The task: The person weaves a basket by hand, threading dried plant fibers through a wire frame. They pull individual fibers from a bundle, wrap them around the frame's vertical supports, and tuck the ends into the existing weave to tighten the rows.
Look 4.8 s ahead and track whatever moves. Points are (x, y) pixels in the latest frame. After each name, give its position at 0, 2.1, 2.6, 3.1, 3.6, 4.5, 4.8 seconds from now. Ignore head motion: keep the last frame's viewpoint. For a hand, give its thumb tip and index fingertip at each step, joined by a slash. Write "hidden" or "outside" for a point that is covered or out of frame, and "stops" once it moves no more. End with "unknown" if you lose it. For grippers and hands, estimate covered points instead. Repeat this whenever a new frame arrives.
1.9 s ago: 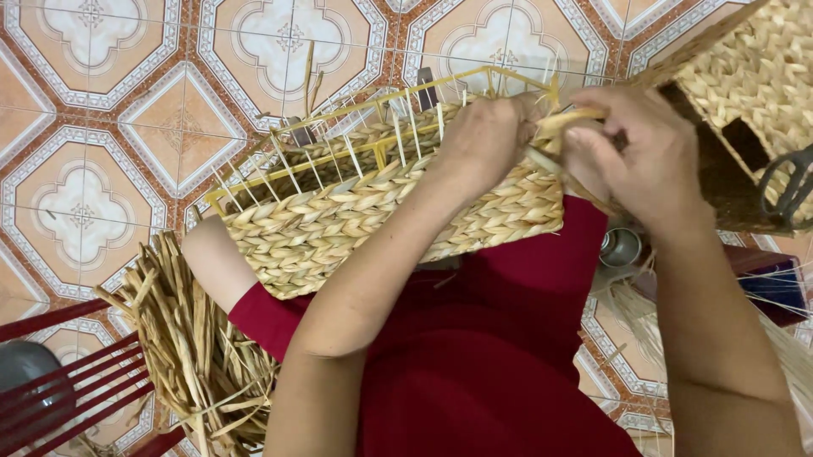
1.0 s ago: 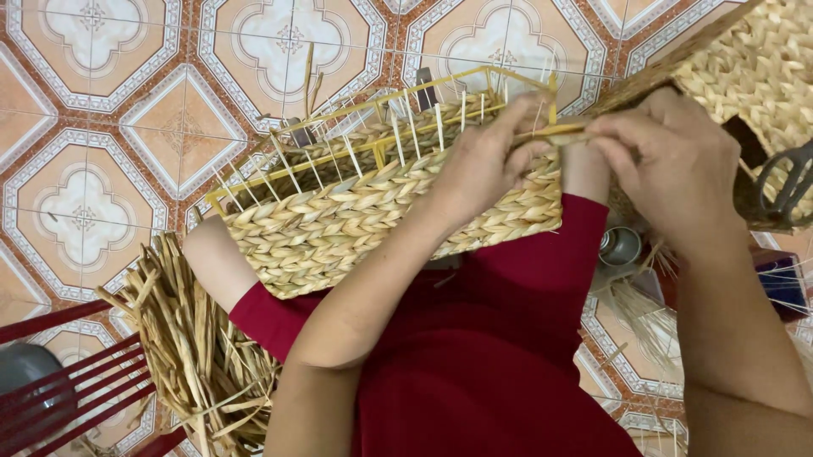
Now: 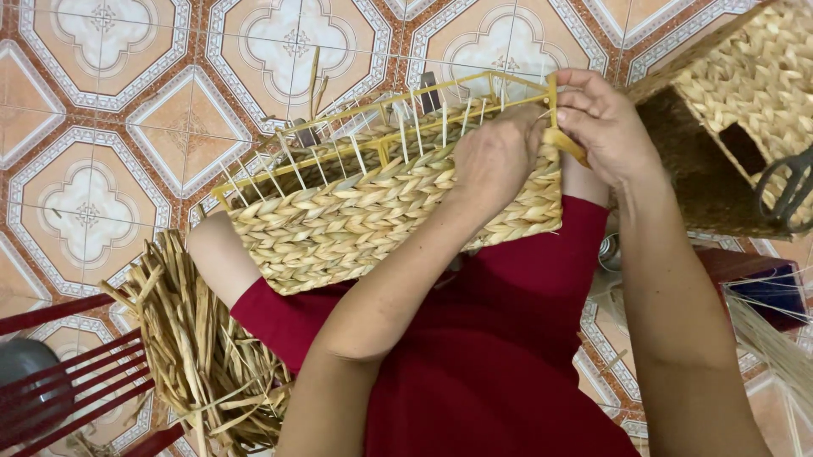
partly woven basket on yellow wire frame: (387, 197) (391, 210) (391, 210) (371, 207) (366, 200) stops
long pale dried fiber strand: hidden (95, 303) (440, 278) (556, 120) (663, 184) (659, 146) (683, 167)
golden dried fiber strand with thin tip: (568, 146) (569, 155) (569, 155) (575, 175) (563, 176) (565, 173) (557, 141)
left hand: (541, 122)/(536, 119) (111, 322)/(114, 311) (451, 294)/(434, 283) (522, 144)/(520, 126) (509, 124)/(506, 124) (513, 120)/(520, 126) (519, 127)/(524, 134)
right hand: (556, 113)/(556, 80) (626, 144)/(617, 132) (526, 267)/(522, 238) (772, 165)/(787, 152) (544, 115)/(542, 102) (573, 97)/(572, 94) (574, 140)/(576, 137)

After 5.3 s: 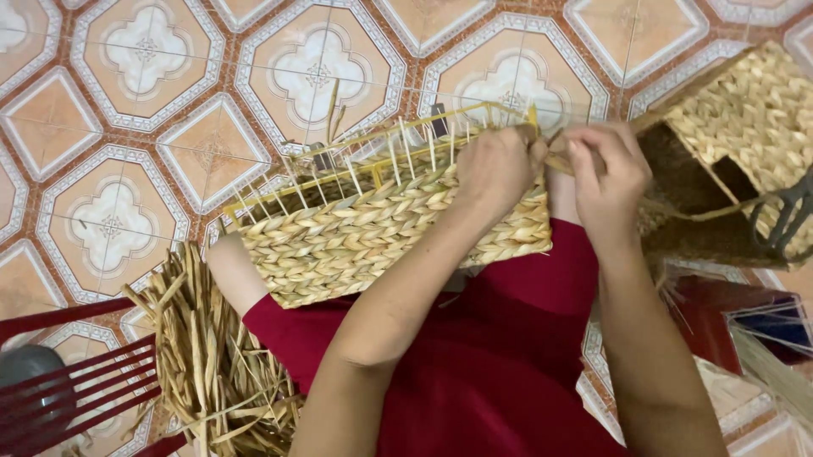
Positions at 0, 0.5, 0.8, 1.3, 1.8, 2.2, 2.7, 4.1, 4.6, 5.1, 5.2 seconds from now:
partly woven basket on yellow wire frame: (387, 216) (497, 190) (460, 243) (447, 250) (441, 265) (436, 252) (434, 260) (435, 256) (437, 256) (446, 252) (446, 251)
long pale dried fiber strand: (629, 197) (585, 297) outside outside outside outside outside (418, 307) (428, 299) (459, 330) (459, 330)
golden dried fiber strand with thin tip: (556, 142) (510, 125) (457, 283) (453, 333) (458, 389) (444, 369) (433, 274) (436, 360) (432, 361) (438, 380) (439, 379)
left hand: (546, 142)/(533, 147) (387, 201)/(381, 240) (299, 307)/(307, 317) (307, 348)/(286, 336) (318, 346)/(310, 337) (303, 334)/(299, 325) (313, 341)/(306, 337) (316, 330)/(314, 318) (329, 325)/(323, 312) (350, 340)/(351, 326) (341, 336)/(348, 321)
right hand: (571, 143)/(570, 134) (676, 195)/(638, 142) (549, 321)/(561, 259) (534, 326)/(572, 269) (372, 340)/(342, 327) (380, 321)/(369, 320) (402, 316)/(393, 293) (377, 327)/(372, 321) (372, 327)/(368, 321) (418, 307)/(440, 288) (418, 304)/(444, 285)

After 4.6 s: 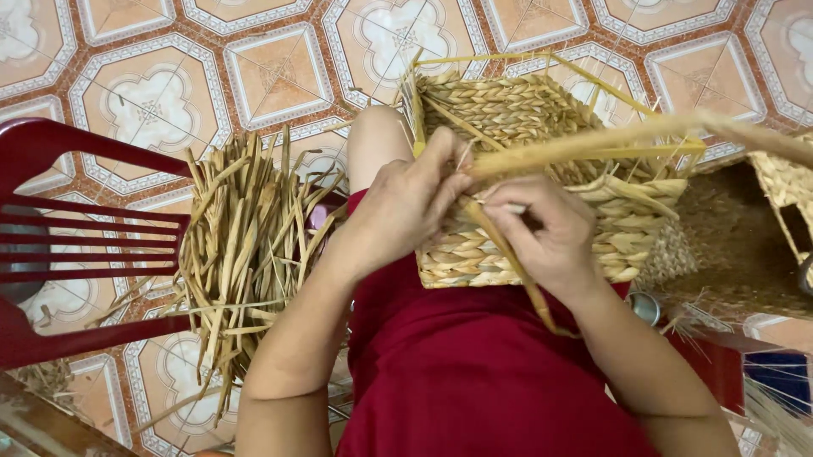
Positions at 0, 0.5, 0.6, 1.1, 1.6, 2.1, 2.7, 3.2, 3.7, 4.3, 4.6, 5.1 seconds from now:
partly woven basket on yellow wire frame: (544, 178) (552, 178) (552, 179) (550, 179) (550, 181) (545, 181) (544, 183) (557, 177) (563, 184) (545, 178) (556, 173) (547, 174)
long pale dried fiber strand: (635, 132) (606, 204) (606, 204) (582, 215) (548, 301) (544, 299) (539, 295) (614, 258) (604, 262) (536, 219) (549, 196) (513, 145)
golden dried fiber strand with thin tip: (518, 267) (541, 275) (541, 275) (526, 248) (554, 204) (478, 171) (460, 149) (558, 136) (646, 147) (378, 174) (381, 249) (411, 273)
left hand: (466, 180)/(462, 167) (489, 194)/(498, 178) (480, 189)/(493, 175) (473, 180)/(469, 166) (486, 222)/(478, 211) (500, 227)/(488, 217) (489, 223)/(473, 228) (465, 186)/(465, 161) (552, 206)/(562, 179) (311, 166)/(370, 173) (508, 222)/(485, 164) (490, 215)/(502, 197)
right hand: (490, 205)/(496, 193) (531, 205)/(557, 193) (532, 202)/(563, 190) (525, 267)/(529, 243) (585, 165)/(578, 168) (559, 150)/(516, 167) (476, 177)/(482, 182) (610, 134)/(614, 136) (641, 149)/(637, 142) (542, 230)/(560, 205) (541, 209)/(560, 192) (520, 161)/(510, 140)

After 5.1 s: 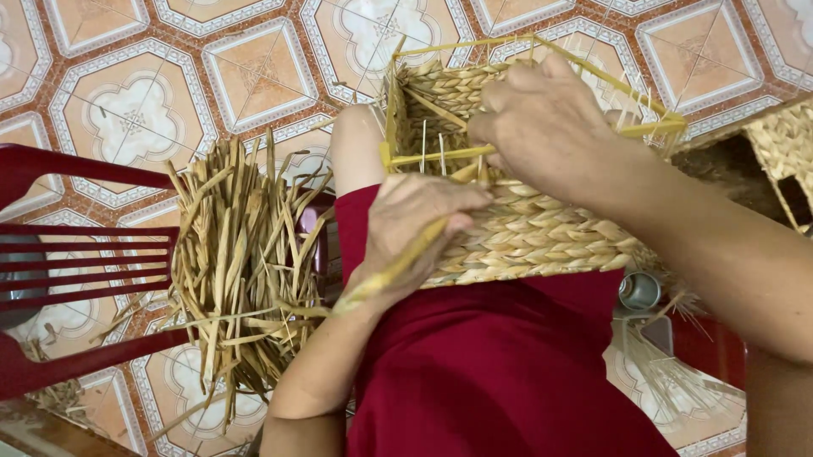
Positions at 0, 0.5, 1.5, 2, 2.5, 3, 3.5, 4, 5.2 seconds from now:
long pale dried fiber strand: (489, 140) (451, 136) (461, 132) (483, 168) (509, 171) (489, 187) (446, 225) (363, 219) (410, 168)
golden dried fiber strand with thin tip: (381, 279) (514, 300) (514, 300) (514, 300) (514, 300) (514, 300) (514, 300) (514, 300) (392, 303)
left hand: (468, 212)/(479, 194) (457, 193)/(456, 169) (455, 184)/(449, 173) (454, 190)/(444, 155) (441, 189)/(439, 159) (436, 191)/(436, 162) (464, 193)/(466, 166) (274, 231)/(280, 211) (470, 221)/(441, 183)
right hand: (499, 156)/(487, 134) (482, 150)/(448, 136) (457, 114)/(450, 119) (489, 184)/(497, 170) (505, 185)/(507, 168) (492, 176)/(496, 168) (456, 231)/(457, 224) (534, 161)/(520, 157) (479, 182)/(472, 158)

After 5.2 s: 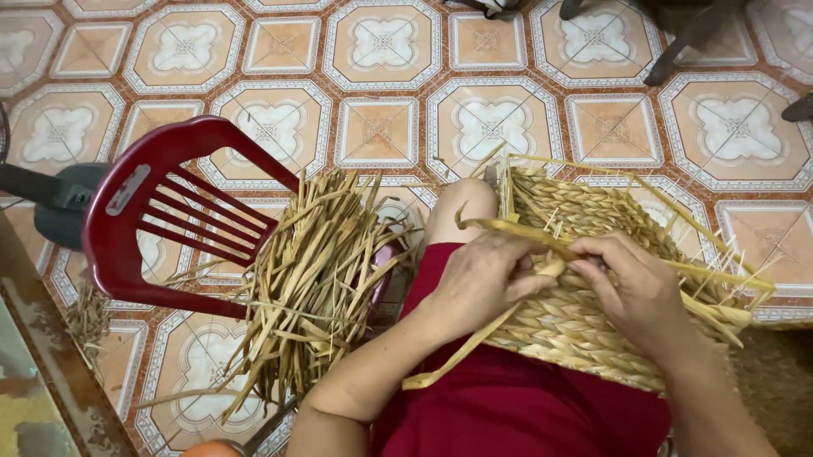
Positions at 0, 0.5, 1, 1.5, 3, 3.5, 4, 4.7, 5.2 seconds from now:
long pale dried fiber strand: (521, 231) (497, 257) (470, 252) (490, 247) (523, 252) (512, 266) (473, 245) (491, 247) (470, 303)
golden dried fiber strand with thin tip: (483, 333) (484, 336) (497, 335) (504, 313) (463, 218) (464, 224) (438, 239) (504, 207) (501, 216)
left hand: (556, 294)/(539, 254) (559, 269)/(554, 250) (559, 281)/(562, 267) (508, 259)/(503, 242) (535, 245)/(533, 237) (515, 252)/(503, 217) (489, 278)/(519, 235) (499, 260)/(495, 229) (481, 248)/(487, 236)
right hand: (573, 265)/(575, 243) (587, 250)/(580, 239) (565, 251)/(558, 237) (554, 247)/(561, 241) (558, 252)/(559, 242) (539, 248)/(544, 236) (567, 244)/(573, 233) (522, 245)/(534, 231) (544, 266)/(524, 242)

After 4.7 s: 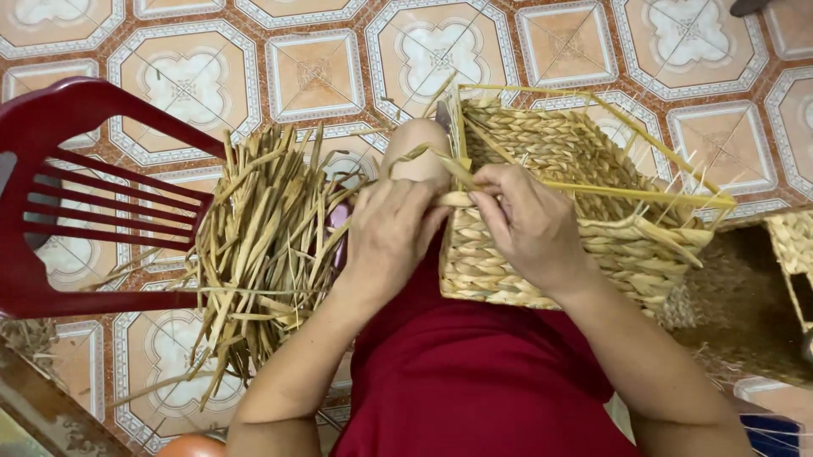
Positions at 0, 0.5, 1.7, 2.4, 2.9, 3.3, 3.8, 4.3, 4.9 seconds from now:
long pale dried fiber strand: (438, 201) (426, 264) (417, 266) (417, 266) (417, 266) (410, 271) (428, 246) (455, 184) (642, 147)
golden dried fiber strand with thin tip: (438, 155) (443, 168) (423, 240) (418, 175) (376, 178) (368, 175) (392, 179) (444, 171) (599, 207)
left hand: (450, 214)/(440, 180) (431, 202)/(438, 187) (437, 183)/(449, 175) (395, 162)/(407, 165) (332, 163)/(342, 155) (263, 181)/(257, 176) (462, 263)/(443, 174) (455, 193)/(455, 182) (410, 104)/(402, 82)
right hand: (473, 194)/(483, 177) (499, 212)/(474, 189) (684, 185)/(682, 178) (649, 190)/(649, 177) (494, 187)/(488, 178) (454, 181)/(452, 164) (465, 182)/(453, 151) (449, 190)/(451, 160) (783, 184)/outside

